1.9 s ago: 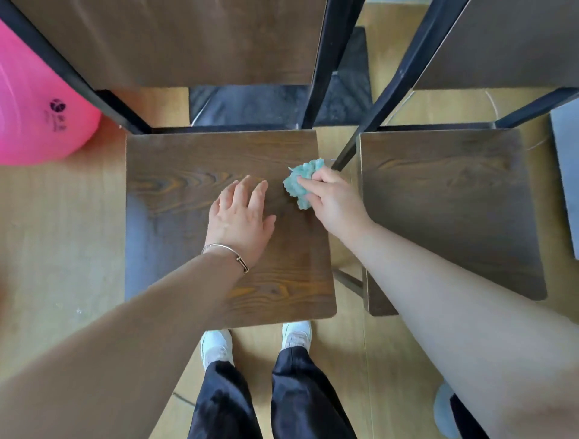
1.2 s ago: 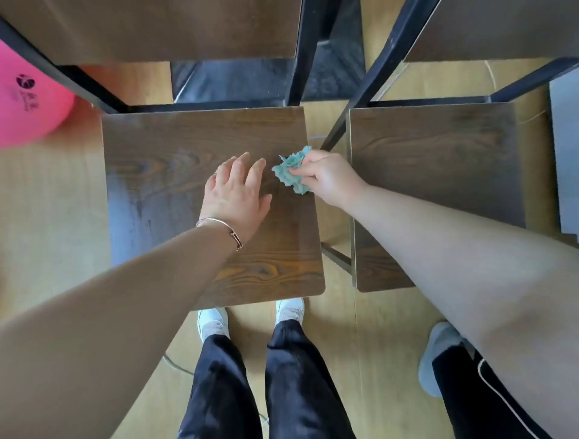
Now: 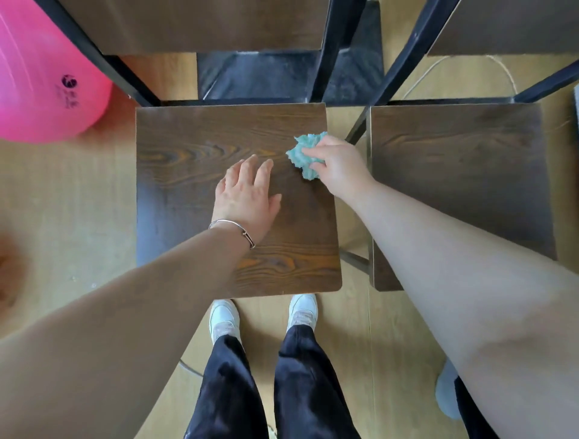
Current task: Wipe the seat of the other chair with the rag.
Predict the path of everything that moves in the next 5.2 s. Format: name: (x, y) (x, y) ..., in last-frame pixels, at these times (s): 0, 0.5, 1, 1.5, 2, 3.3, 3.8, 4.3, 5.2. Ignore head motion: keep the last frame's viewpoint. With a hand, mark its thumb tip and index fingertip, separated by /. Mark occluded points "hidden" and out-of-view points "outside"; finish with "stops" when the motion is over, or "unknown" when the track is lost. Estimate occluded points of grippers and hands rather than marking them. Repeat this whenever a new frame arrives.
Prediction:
teal striped rag: (306, 155) (293, 247) (318, 267) (271, 283) (170, 291) (326, 233) (295, 223) (151, 219) (300, 152)
left hand: (277, 194)/(266, 159) (264, 250)/(256, 214) (232, 288)/(227, 252) (167, 269)/(158, 235) (90, 276)/(73, 245) (227, 240)/(213, 205) (172, 245)/(157, 210) (59, 247)/(42, 212) (159, 214)/(144, 178)
right hand: (313, 165)/(306, 153) (305, 255)/(291, 248) (328, 284)/(319, 264) (279, 300)/(271, 277) (180, 304)/(171, 284) (332, 240)/(328, 226) (302, 232)/(298, 219) (154, 231)/(151, 218) (304, 152)/(304, 140)

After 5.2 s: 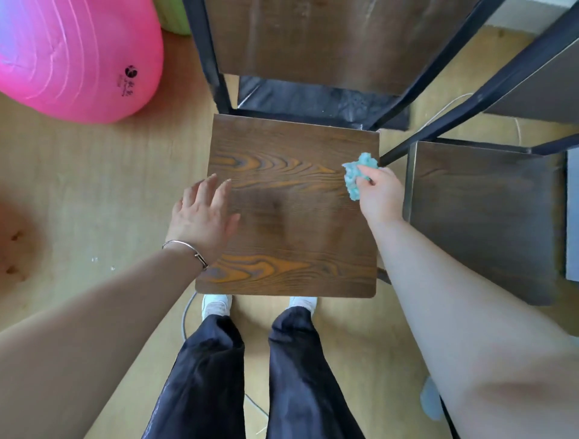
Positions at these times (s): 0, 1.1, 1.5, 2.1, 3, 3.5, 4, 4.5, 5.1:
teal striped rag: (358, 175) (343, 135) (271, 129) (208, 131) (268, 217) (358, 211) (302, 211) (212, 233) (201, 281)
left hand: (236, 216)/(224, 182) (274, 162)/(263, 133) (207, 170)/(192, 143) (144, 193)/(124, 163) (186, 239)/(175, 207) (254, 243)/(249, 212) (233, 242)/(224, 210) (155, 265)/(139, 236) (133, 272)/(117, 241)
right hand: (363, 175)/(362, 164) (345, 138)/(349, 126) (272, 134)/(274, 120) (212, 133)/(211, 120) (275, 229)/(269, 213) (360, 221)/(361, 205) (304, 222)/(302, 205) (218, 247)/(209, 229) (208, 293)/(197, 282)

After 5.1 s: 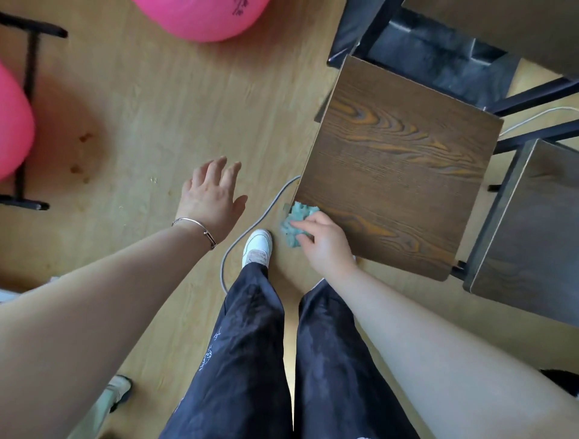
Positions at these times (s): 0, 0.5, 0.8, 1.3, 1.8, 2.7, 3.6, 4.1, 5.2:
teal striped rag: (297, 222) (403, 176) (399, 171) (421, 187) (434, 195) (413, 196) (423, 146) (398, 143) (478, 151)
left hand: (243, 196)/(233, 162) (334, 184)/(332, 151) (347, 183)/(345, 151) (384, 192)/(385, 161) (388, 189)/(398, 181) (379, 178)/(373, 168) (342, 165)/(342, 139) (320, 154)/(320, 127) (402, 190)/(408, 159)
right hand: (302, 235)/(292, 222) (408, 194)/(413, 181) (384, 193)/(391, 185) (459, 210)/(457, 206) (452, 222)/(454, 206) (449, 199)/(452, 194) (431, 145)/(425, 151) (402, 147)/(395, 139) (488, 150)/(484, 140)

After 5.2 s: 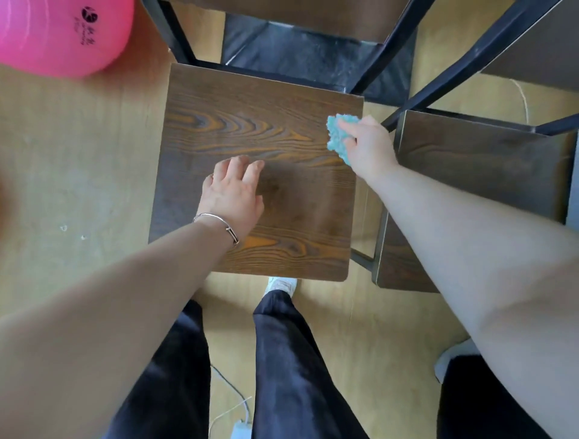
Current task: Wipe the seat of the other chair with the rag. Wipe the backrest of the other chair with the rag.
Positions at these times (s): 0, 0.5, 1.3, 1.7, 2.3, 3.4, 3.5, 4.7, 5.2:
teal striped rag: (341, 135) (269, 206) (181, 240) outside outside outside outside outside outside
left hand: (257, 194)/(257, 159) (205, 219)/(207, 189) (100, 202)/(105, 160) (30, 34)/outside outside (60, 47)/outside (62, 48)/outside (102, 18)/outside outside
right hand: (347, 133)/(345, 122) (274, 212)/(271, 204) (199, 240)/(185, 218) outside outside outside outside outside outside

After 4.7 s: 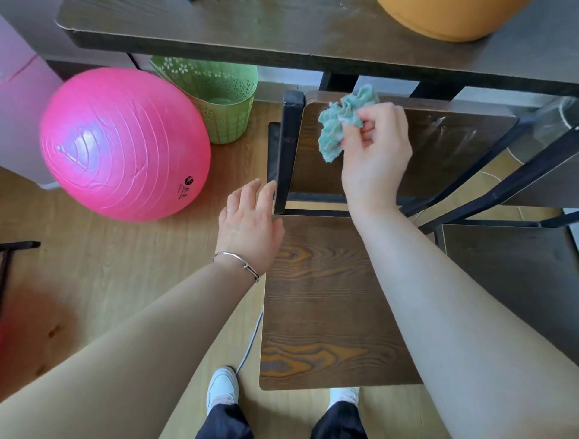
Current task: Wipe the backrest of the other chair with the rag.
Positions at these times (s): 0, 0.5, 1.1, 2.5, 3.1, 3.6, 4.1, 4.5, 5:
teal striped rag: (344, 120) (361, 137) (348, 188) (398, 174) (449, 149) (488, 131) (438, 185) (485, 154) (410, 213)
left hand: (276, 218)/(269, 180) (307, 209)/(294, 170) (326, 213)/(311, 177) (369, 206)/(355, 172) (382, 203)/(365, 167) (400, 209)/(385, 176) (416, 197)/(402, 161) (419, 201)/(406, 166) (378, 230)/(365, 203)
right hand: (353, 118)/(362, 117) (369, 133)/(375, 132) (354, 195)/(356, 191) (407, 174)/(412, 172) (457, 149)/(463, 148) (500, 129)/(505, 128) (444, 184)/(449, 181) (495, 152)/(501, 152) (418, 213)/(422, 214)

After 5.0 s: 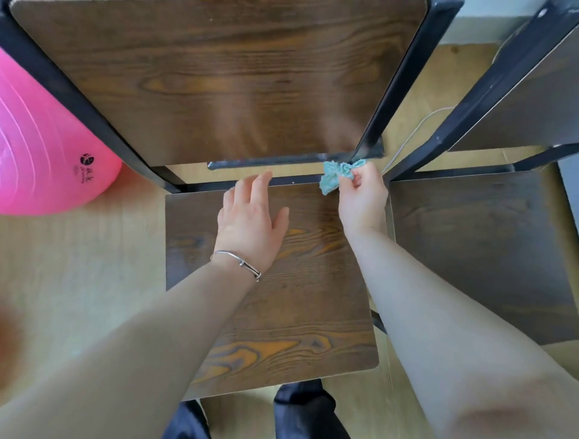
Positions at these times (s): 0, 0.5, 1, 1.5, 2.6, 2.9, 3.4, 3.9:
teal striped rag: (338, 175) (328, 182) (257, 195) (147, 249) (283, 244) (301, 245) (419, 139) outside
left hand: (281, 205)/(264, 170) (247, 204)/(228, 173) (170, 231)/(149, 199) (68, 280)/(39, 247) (193, 280)/(177, 243) (226, 273)/(208, 233) (231, 181)/(182, 86) (188, 85)/outside
right hand: (347, 173)/(353, 174) (330, 179)/(339, 181) (263, 196)/(266, 189) (151, 257)/(152, 249) (278, 254)/(288, 232) (292, 259)/(296, 236) (416, 143)/(456, 82) outside

